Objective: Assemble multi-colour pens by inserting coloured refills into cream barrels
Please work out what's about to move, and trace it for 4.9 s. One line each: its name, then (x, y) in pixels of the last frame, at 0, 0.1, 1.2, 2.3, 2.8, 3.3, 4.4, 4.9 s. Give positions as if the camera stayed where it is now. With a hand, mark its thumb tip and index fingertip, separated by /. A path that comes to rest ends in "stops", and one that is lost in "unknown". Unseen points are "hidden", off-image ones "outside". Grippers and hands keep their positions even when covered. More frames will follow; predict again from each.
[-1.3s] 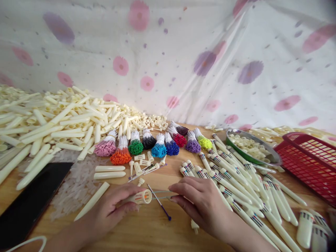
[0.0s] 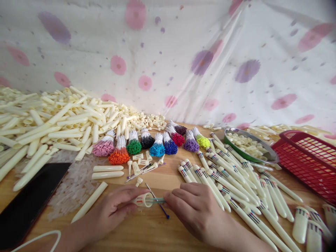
cream slotted pen barrel: (141, 201) (140, 201) (142, 196) (128, 181) (125, 176) (126, 177) (113, 164) (77, 155)
teal tweezers: (158, 201) (157, 202) (159, 184) (172, 171) (174, 174) (177, 177) stops
green-tipped refill: hidden hidden hidden hidden hidden hidden (122, 193) (94, 212)
left hand: (136, 205)/(147, 191) (136, 203)/(146, 192) (140, 196)/(148, 189) (136, 182)/(135, 177) (133, 178)/(131, 175) (133, 181)/(132, 177) (117, 157)/(118, 154) (76, 145)/(82, 146)
right hand: (171, 206)/(165, 204) (172, 207)/(164, 204) (164, 187)/(162, 196) (172, 171)/(176, 172) (131, 141)/(137, 139) (132, 146)/(135, 145) (139, 202)/(144, 215) (103, 238)/(117, 234)

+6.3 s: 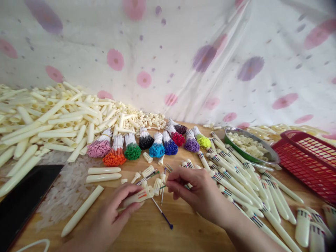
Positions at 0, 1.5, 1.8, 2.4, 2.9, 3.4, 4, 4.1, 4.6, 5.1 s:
cream slotted pen barrel: (138, 197) (135, 206) (133, 198) (133, 198) (127, 197) (126, 190) (128, 190) (128, 189) (130, 189) (133, 192)
teal tweezers: (178, 180) (178, 180) (178, 180) (173, 167) (178, 163) (153, 194) (154, 196) (154, 195) (155, 192) (161, 194)
green-tipped refill: (160, 188) (142, 212) (138, 202) (140, 201) (133, 200) (133, 192) (135, 191) (136, 191) hidden hidden
left hand: (137, 200)/(143, 192) (131, 203)/(136, 198) (127, 199)/(132, 193) (127, 201)/(133, 192) (117, 194)/(122, 192) (114, 190)/(118, 189) (118, 187)/(123, 187) (118, 187)/(123, 187) (123, 189)/(127, 184) (126, 193)/(134, 184)
right hand: (168, 182)/(170, 189) (161, 197)/(155, 201) (177, 171)/(177, 164) (178, 168)/(177, 168) (176, 164)/(175, 163) (156, 195)/(159, 196) (154, 194)/(158, 200) (155, 195)/(158, 200) (158, 190)/(162, 198) (164, 194)/(168, 199)

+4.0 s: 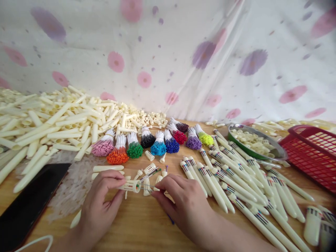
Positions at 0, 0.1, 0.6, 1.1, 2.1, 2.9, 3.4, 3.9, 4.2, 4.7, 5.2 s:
cream slotted pen barrel: (130, 185) (130, 185) (132, 185) (135, 188) (141, 193) (136, 189) (130, 180) (129, 180) (130, 182) (130, 177) (132, 183)
teal tweezers: (153, 190) (153, 190) (154, 187) (160, 188) (159, 194) (171, 169) (175, 180) stops
black-tipped refill: hidden hidden hidden hidden hidden hidden hidden hidden hidden (156, 165) (163, 170)
left hand: (121, 183)/(125, 183) (121, 183)/(125, 183) (125, 185)/(129, 181) (129, 189)/(136, 181) (133, 195)/(144, 185) (135, 193)/(138, 185) (132, 185)/(131, 177) (130, 184)/(131, 176) (130, 185)/(132, 178) (124, 180)/(132, 170) (133, 187)/(137, 178)
right hand: (155, 189)/(159, 195) (155, 190)/(158, 196) (158, 186)/(162, 194) (164, 189)/(168, 194) (169, 193)/(173, 205) (171, 170)/(176, 173) (170, 156)/(172, 158) (144, 141)/(147, 137) (147, 141)/(149, 138) (173, 167)/(179, 175) (183, 166)/(181, 173)

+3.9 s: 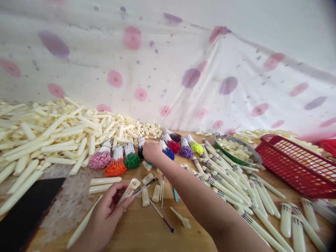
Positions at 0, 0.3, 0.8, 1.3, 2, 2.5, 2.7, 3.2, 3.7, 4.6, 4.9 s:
cream slotted pen barrel: (129, 191) (130, 193) (130, 188) (132, 194) (136, 202) (136, 203) (136, 204) (134, 202) (136, 203) (142, 207) (144, 209)
black-tipped refill: hidden hidden (156, 174) (162, 178) (154, 196) (146, 202) (142, 211) (145, 204) hidden hidden hidden
left hand: (130, 195)/(130, 187) (131, 196)/(131, 189) (124, 192)/(132, 181) (133, 199)/(136, 189) (139, 205)/(144, 196) (136, 205)/(141, 196) (132, 201)/(138, 197) (129, 202)/(135, 196) (132, 203)/(139, 199) (144, 213)/(148, 199) (145, 216)/(150, 203)
right hand: (141, 152)/(144, 148) (144, 152)/(146, 148) (172, 175)/(177, 182) (180, 173)/(179, 180) (159, 193)/(163, 202) (158, 198)/(153, 195) (158, 197)/(154, 200) (155, 204)/(145, 204) (154, 202)/(145, 208) (160, 200)/(153, 206) (159, 204)/(154, 210)

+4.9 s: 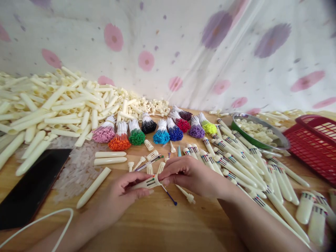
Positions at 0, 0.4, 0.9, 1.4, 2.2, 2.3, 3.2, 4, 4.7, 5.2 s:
left hand: (148, 189)/(153, 178) (146, 187)/(151, 177) (148, 187)/(153, 177) (142, 182)/(150, 173) (140, 182)/(146, 172) (141, 181)/(146, 173) (144, 185)/(146, 175) (147, 189)/(150, 180) (147, 186)/(151, 177) (146, 185)/(150, 178)
right hand: (162, 180)/(156, 185) (163, 179)/(155, 185) (165, 178)/(157, 187) (163, 174)/(155, 184) (154, 177)/(152, 181) (156, 178)/(155, 185) (157, 183)/(160, 188) (155, 188)/(159, 191) (152, 188)/(159, 186) (156, 184)/(160, 188)

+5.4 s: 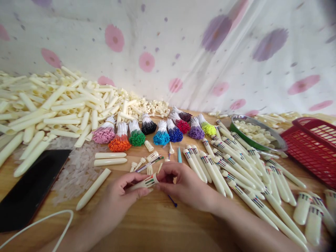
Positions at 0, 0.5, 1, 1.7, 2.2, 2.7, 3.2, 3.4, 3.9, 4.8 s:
cream slotted pen barrel: (144, 183) (147, 186) (144, 183) (136, 182) (142, 185) (145, 186) (144, 181) (144, 180) (134, 172) (135, 171)
teal tweezers: (180, 155) (180, 155) (180, 155) (182, 164) (184, 171) (159, 184) (156, 181) (159, 179) (176, 151) (181, 163)
left hand: (147, 187)/(150, 179) (150, 191)/(154, 181) (147, 189)/(151, 177) (135, 181)/(136, 178) (137, 185)/(145, 179) (139, 186)/(150, 178) (140, 185)/(147, 174) (142, 183)/(147, 172) (136, 176)/(133, 169) (138, 177)/(132, 172)
right hand: (155, 186)/(159, 187) (166, 184)/(161, 193) (164, 181)/(157, 185) (179, 154)/(178, 152) (185, 168)/(175, 165) (177, 184)/(167, 185) (173, 177)/(167, 185) (171, 174)/(167, 182) (178, 153)/(180, 153) (165, 132)/(168, 138)

